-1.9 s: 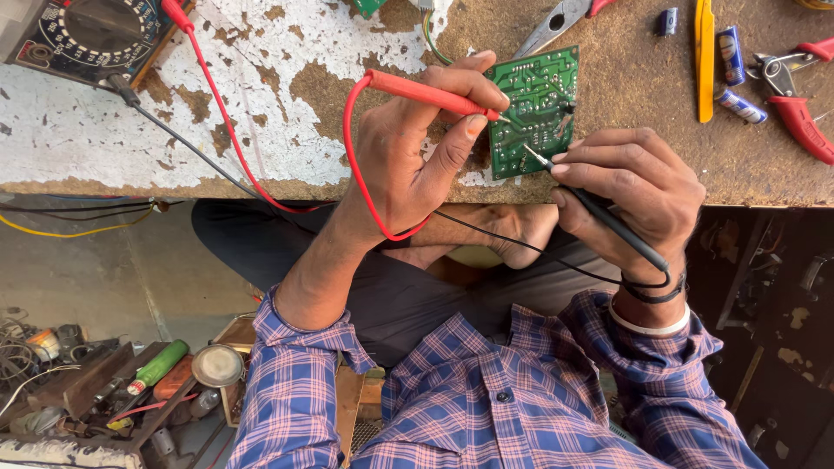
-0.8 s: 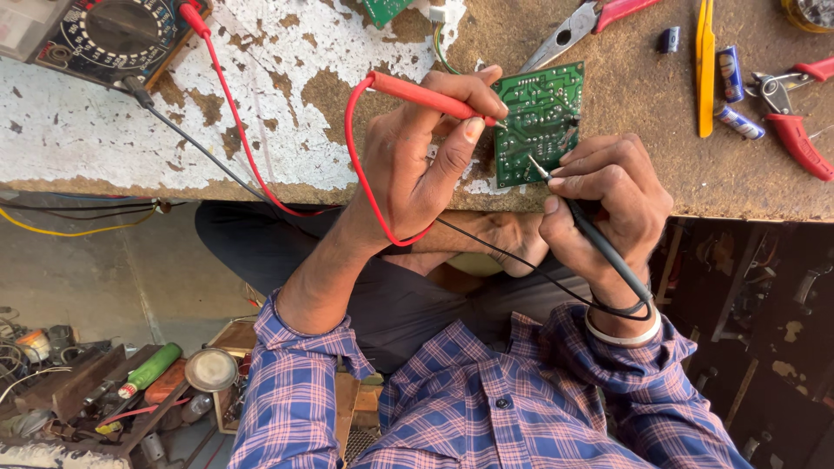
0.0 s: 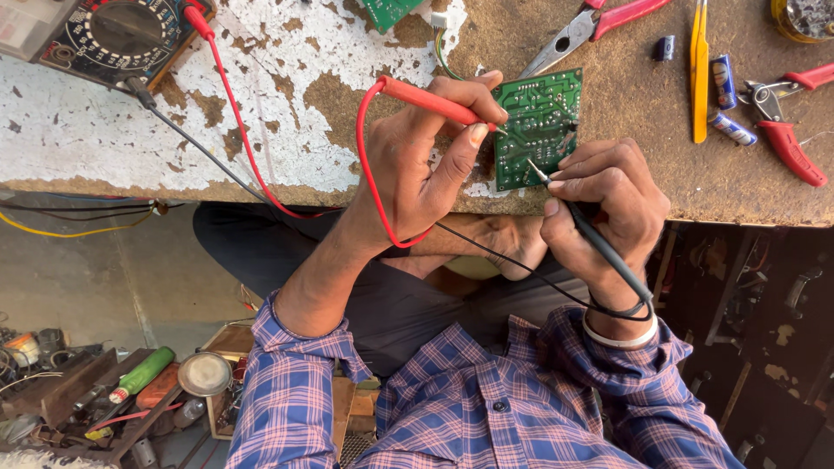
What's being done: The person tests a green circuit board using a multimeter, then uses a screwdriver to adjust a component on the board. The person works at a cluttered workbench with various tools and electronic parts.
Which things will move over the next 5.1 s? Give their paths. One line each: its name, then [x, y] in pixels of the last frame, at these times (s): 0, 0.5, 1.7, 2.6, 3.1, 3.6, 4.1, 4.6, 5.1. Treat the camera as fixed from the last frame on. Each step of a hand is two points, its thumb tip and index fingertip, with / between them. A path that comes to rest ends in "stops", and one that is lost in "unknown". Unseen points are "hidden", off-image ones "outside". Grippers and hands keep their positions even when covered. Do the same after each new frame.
black multimeter probe: [597, 240] [596, 229] [606, 210] [609, 214] [602, 199] [603, 205] [622, 193] stops
right hand: [551, 194]/[567, 192] [550, 184]/[571, 179] [559, 162]/[579, 161] [560, 163]/[580, 162] [559, 153]/[580, 142] [557, 156]/[577, 141] [582, 147]/[593, 139] stops

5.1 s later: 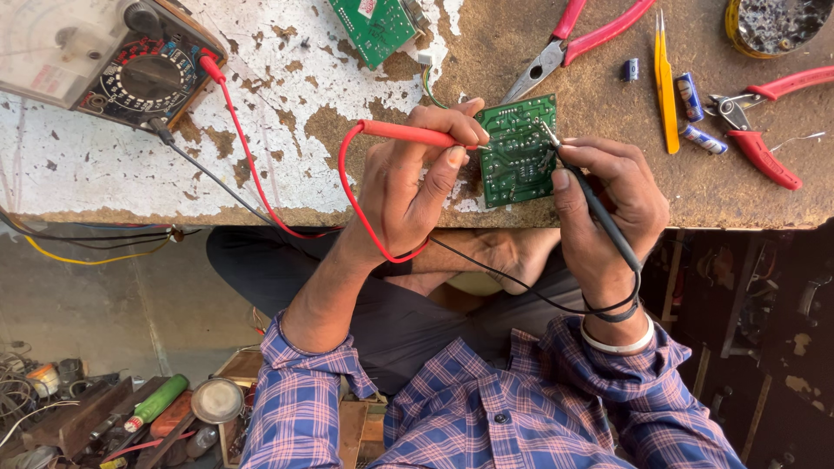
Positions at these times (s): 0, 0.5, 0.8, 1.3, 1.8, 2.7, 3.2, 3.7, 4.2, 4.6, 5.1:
red multimeter probe: [418, 135] [420, 134] [423, 137] [419, 134] [421, 135] [447, 163] [449, 161] [454, 164] [454, 166] [452, 165] [437, 159]
black multimeter probe: [598, 208] [597, 206] [597, 205] [609, 201] [621, 197] [608, 172] [607, 179] [607, 181] [605, 183] [605, 183] [596, 184]
left hand: [460, 146]/[474, 135] [464, 148]/[475, 138] [467, 148]/[477, 136] [464, 145]/[470, 130] [465, 146]/[471, 132] [486, 162]/[492, 131] [484, 159]/[494, 130] [490, 158]/[500, 132] [491, 161]/[501, 132] [490, 159]/[501, 132] [474, 152]/[481, 131]
right hand: [557, 168]/[569, 159] [557, 167]/[568, 159] [556, 167]/[567, 157] [571, 166]/[599, 154] [564, 172]/[584, 166] [592, 163]/[604, 154] [592, 166]/[598, 163] [593, 165]/[603, 165] [590, 167]/[601, 168] [589, 168]/[602, 167] [577, 171]/[590, 173]

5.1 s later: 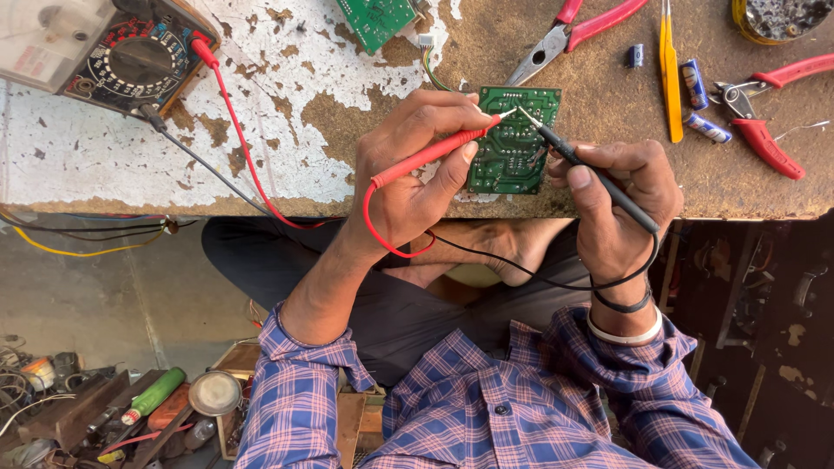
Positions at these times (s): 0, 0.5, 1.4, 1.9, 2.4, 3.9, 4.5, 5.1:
black multimeter probe: [597, 177] [596, 178] [584, 183] [581, 183] [574, 182] [587, 190] [581, 191] [570, 195]
left hand: [475, 143]/[482, 122] [477, 137]/[485, 116] [461, 140]/[468, 121] stops
right hand: [578, 164]/[591, 166] [578, 165]/[589, 166] [560, 175]/[575, 172] [555, 175]/[569, 164] [546, 174]/[557, 158] [559, 176]/[575, 170] [553, 178]/[568, 174] [543, 184]/[555, 173]

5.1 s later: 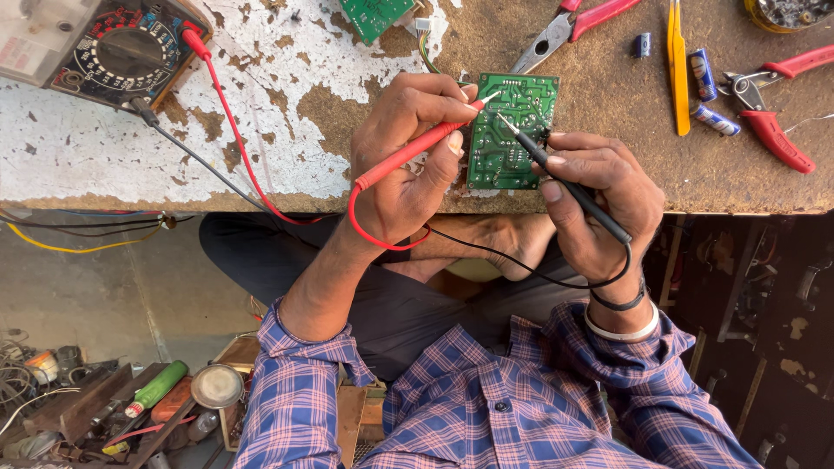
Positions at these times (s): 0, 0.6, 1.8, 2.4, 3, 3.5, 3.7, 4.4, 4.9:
black multimeter probe: [572, 188] [576, 188] [573, 186] [579, 187] [571, 190] [572, 189] [575, 192] [587, 212] [580, 220]
right hand: [544, 176]/[557, 165] [547, 177]/[559, 161] [539, 179]/[551, 162] [551, 175]/[563, 161] [547, 182]/[553, 166] [546, 178]/[554, 165] [549, 180]/[559, 165] [561, 197]/[571, 183] [548, 202]/[559, 193]

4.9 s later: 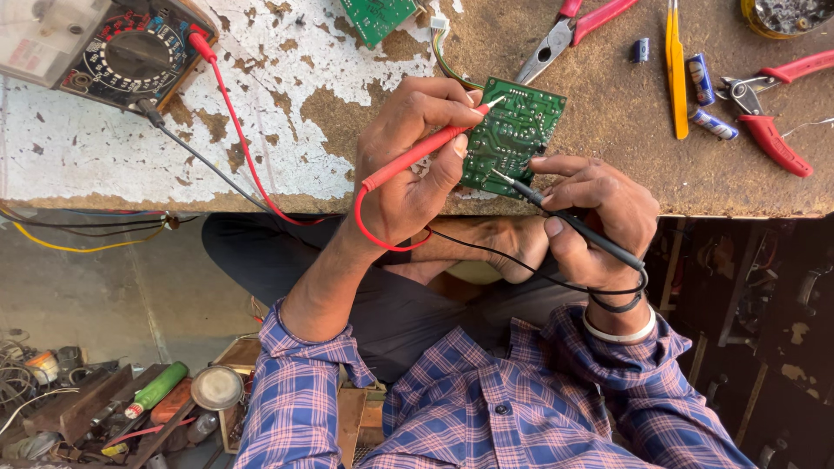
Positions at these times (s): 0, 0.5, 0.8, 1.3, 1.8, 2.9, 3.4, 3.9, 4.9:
red multimeter probe: [426, 146] [427, 147] [425, 146] [424, 147] [419, 149] [378, 128] [384, 120] [391, 120] [393, 121]
black multimeter probe: [577, 225] [576, 224] [574, 224] [574, 223] [538, 245] [536, 260] [531, 260] [536, 261] [564, 243]
left hand: [462, 131]/[471, 118] [462, 132]/[471, 120] [462, 131]/[471, 118] [460, 133]/[469, 117] [460, 136]/[468, 118] [426, 124]/[435, 104] [437, 109]/[439, 110] [443, 109]/[443, 114] [445, 117]/[447, 121]
right hand: [545, 207]/[557, 198] [547, 209]/[543, 186] [547, 206]/[543, 189] [559, 197]/[547, 184] [519, 205]/[515, 192] [517, 229]/[511, 202] [512, 229]/[499, 205] [516, 233]/[508, 228] [539, 219]/[531, 221]

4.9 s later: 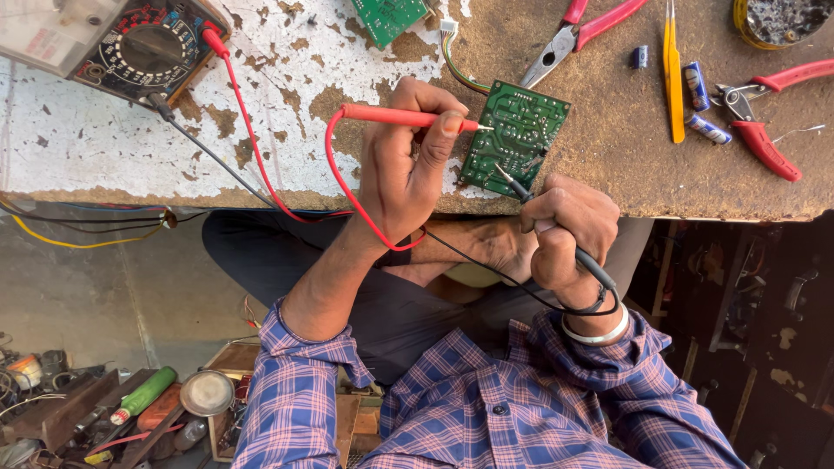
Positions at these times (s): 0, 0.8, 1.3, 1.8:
red multimeter probe: [409, 119] [320, 97] [330, 82] [330, 82]
black multimeter probe: [567, 242] [646, 76] [616, 126] [616, 126]
green circuit board with wire connector: [515, 139] [515, 139] [515, 139] [513, 93]
green circuit board with white sticker: [390, 16] [390, 16] outside outside
left hand: [454, 118]/[455, 122] [348, 58]/[344, 6] unknown
right hand: [543, 219]/[534, 221] [681, 75]/[661, 23] [449, 76]/[455, 18] outside

